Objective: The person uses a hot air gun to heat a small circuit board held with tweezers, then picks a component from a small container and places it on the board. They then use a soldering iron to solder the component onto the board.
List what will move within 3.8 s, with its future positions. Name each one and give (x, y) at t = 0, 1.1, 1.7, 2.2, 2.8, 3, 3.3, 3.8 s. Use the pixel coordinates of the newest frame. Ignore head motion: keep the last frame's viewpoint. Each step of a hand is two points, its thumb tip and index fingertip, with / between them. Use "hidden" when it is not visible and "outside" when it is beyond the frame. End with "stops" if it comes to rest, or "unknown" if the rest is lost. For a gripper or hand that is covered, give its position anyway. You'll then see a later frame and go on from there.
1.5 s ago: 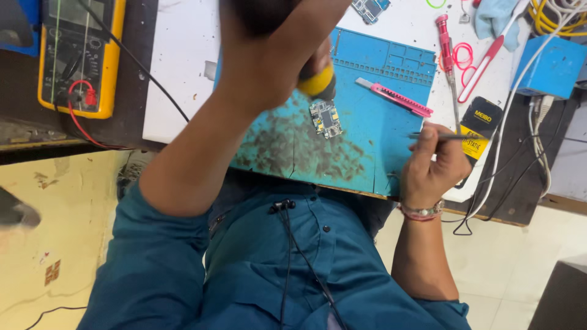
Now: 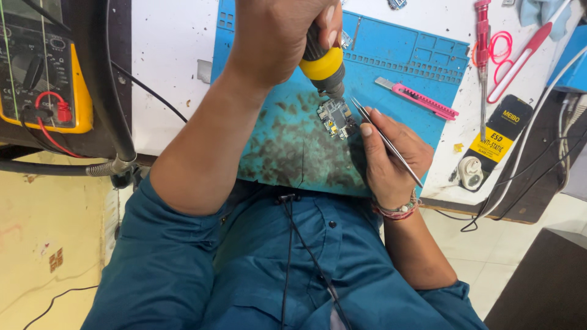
right hand: (366, 127)/(374, 112) (359, 128)/(365, 116) stops

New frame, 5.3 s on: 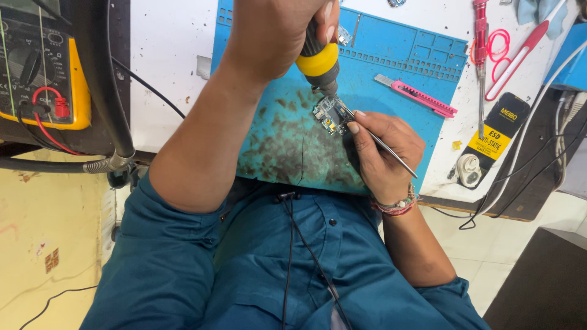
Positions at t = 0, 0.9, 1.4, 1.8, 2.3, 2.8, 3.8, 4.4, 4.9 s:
black and yellow hot air gun: (311, 40) (314, 47) (313, 45) (310, 44) (306, 28) (314, 27) (320, 29) (320, 29) (332, 39)
left hand: outside/(319, 20) outside/(337, 23) outside/(323, 30) outside/(324, 21) outside/(321, 2) outside outside/(334, 7) outside/(335, 8) outside/(351, 18)

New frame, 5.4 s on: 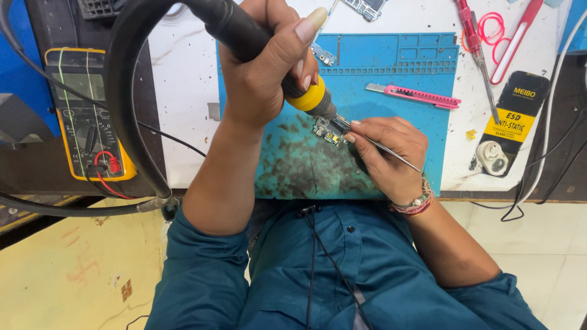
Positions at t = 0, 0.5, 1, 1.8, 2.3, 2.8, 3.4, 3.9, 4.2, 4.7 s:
left hand: (305, 28)/(295, 49) (299, 25)/(288, 42) (294, 21)/(282, 47) (293, 21)/(282, 42) (292, 20)/(281, 41) (292, 21)/(280, 44) (294, 21)/(282, 43) stops

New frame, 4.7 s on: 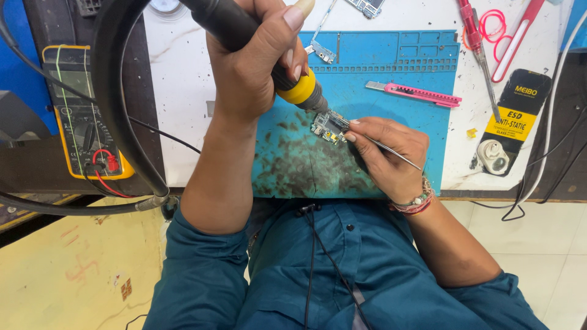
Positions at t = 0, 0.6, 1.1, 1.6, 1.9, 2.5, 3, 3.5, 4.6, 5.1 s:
metal tweezers: (378, 143) (377, 143) (377, 144) (377, 143) (378, 143) (378, 143) (381, 143) (391, 133) (380, 141) (382, 140)
left hand: (293, 18)/(283, 44) (293, 20)/(281, 46) (293, 20)/(279, 47) (289, 17)/(274, 44) (287, 15)/(273, 43) (288, 17)/(274, 43) (286, 17)/(274, 44) (275, 14)/(269, 39) (286, 18)/(276, 42) (282, 17)/(273, 42)
right hand: (351, 135)/(355, 125) (349, 135)/(355, 126) (349, 135)/(355, 127) (349, 135)/(354, 127) (350, 135)/(355, 126) (350, 135)/(355, 127) (353, 134)/(358, 126) (365, 123)/(375, 112) (352, 133)/(358, 123) (357, 129)/(363, 120)

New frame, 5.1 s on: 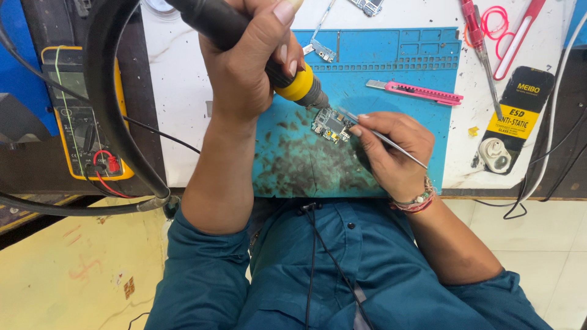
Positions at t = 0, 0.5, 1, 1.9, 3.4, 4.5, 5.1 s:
black and yellow hot air gun: (265, 60) (260, 59) (257, 61) (236, 107) outside stops
metal tweezers: (383, 138) (381, 138) (381, 137) (385, 130) (382, 143) (358, 152) (380, 126)
small circuit board: (332, 125) (332, 125) (332, 125) (332, 125) (332, 125) (317, 153) (330, 138)
small round black container of components: hidden hidden hidden (253, 35) (253, 35) (248, 50) (292, 126)
left hand: (281, 14)/(272, 40) (273, 11)/(268, 39) (267, 10)/(261, 38) (177, 80)/(200, 95) (204, 138)/(193, 126) (269, 70)/(218, 40) (304, 147)/(267, 111)
right hand: (358, 128)/(364, 119) (353, 130)/(361, 119) (354, 128)/(362, 117) (357, 121)/(367, 108) (359, 133)/(363, 119) (328, 165)/(338, 134) (356, 128)/(366, 111)

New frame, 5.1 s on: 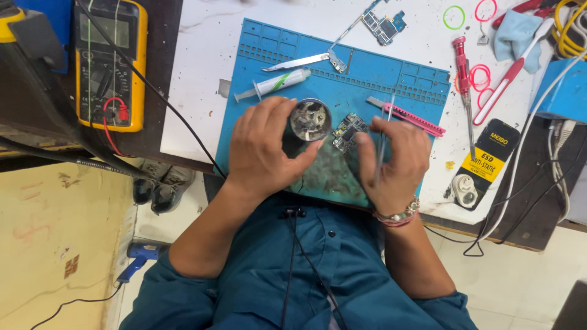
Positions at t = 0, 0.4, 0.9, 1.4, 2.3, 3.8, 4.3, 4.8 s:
metal tweezers: (384, 138) (388, 145) (374, 149) (371, 132) (360, 141) (359, 142) (359, 139) (353, 141)
small circuit board: (349, 133) (345, 112) stops
left hand: (316, 143)/(292, 102) (318, 141)/(300, 96) (321, 144)/(303, 100) stops
right hand: (363, 136)/(376, 122) (375, 137)/(387, 122) (350, 136)/(354, 126) (342, 122)/(346, 113) (329, 131)/(333, 121) (336, 128)/(342, 120) (333, 127)/(339, 118) (327, 127)/(332, 117)

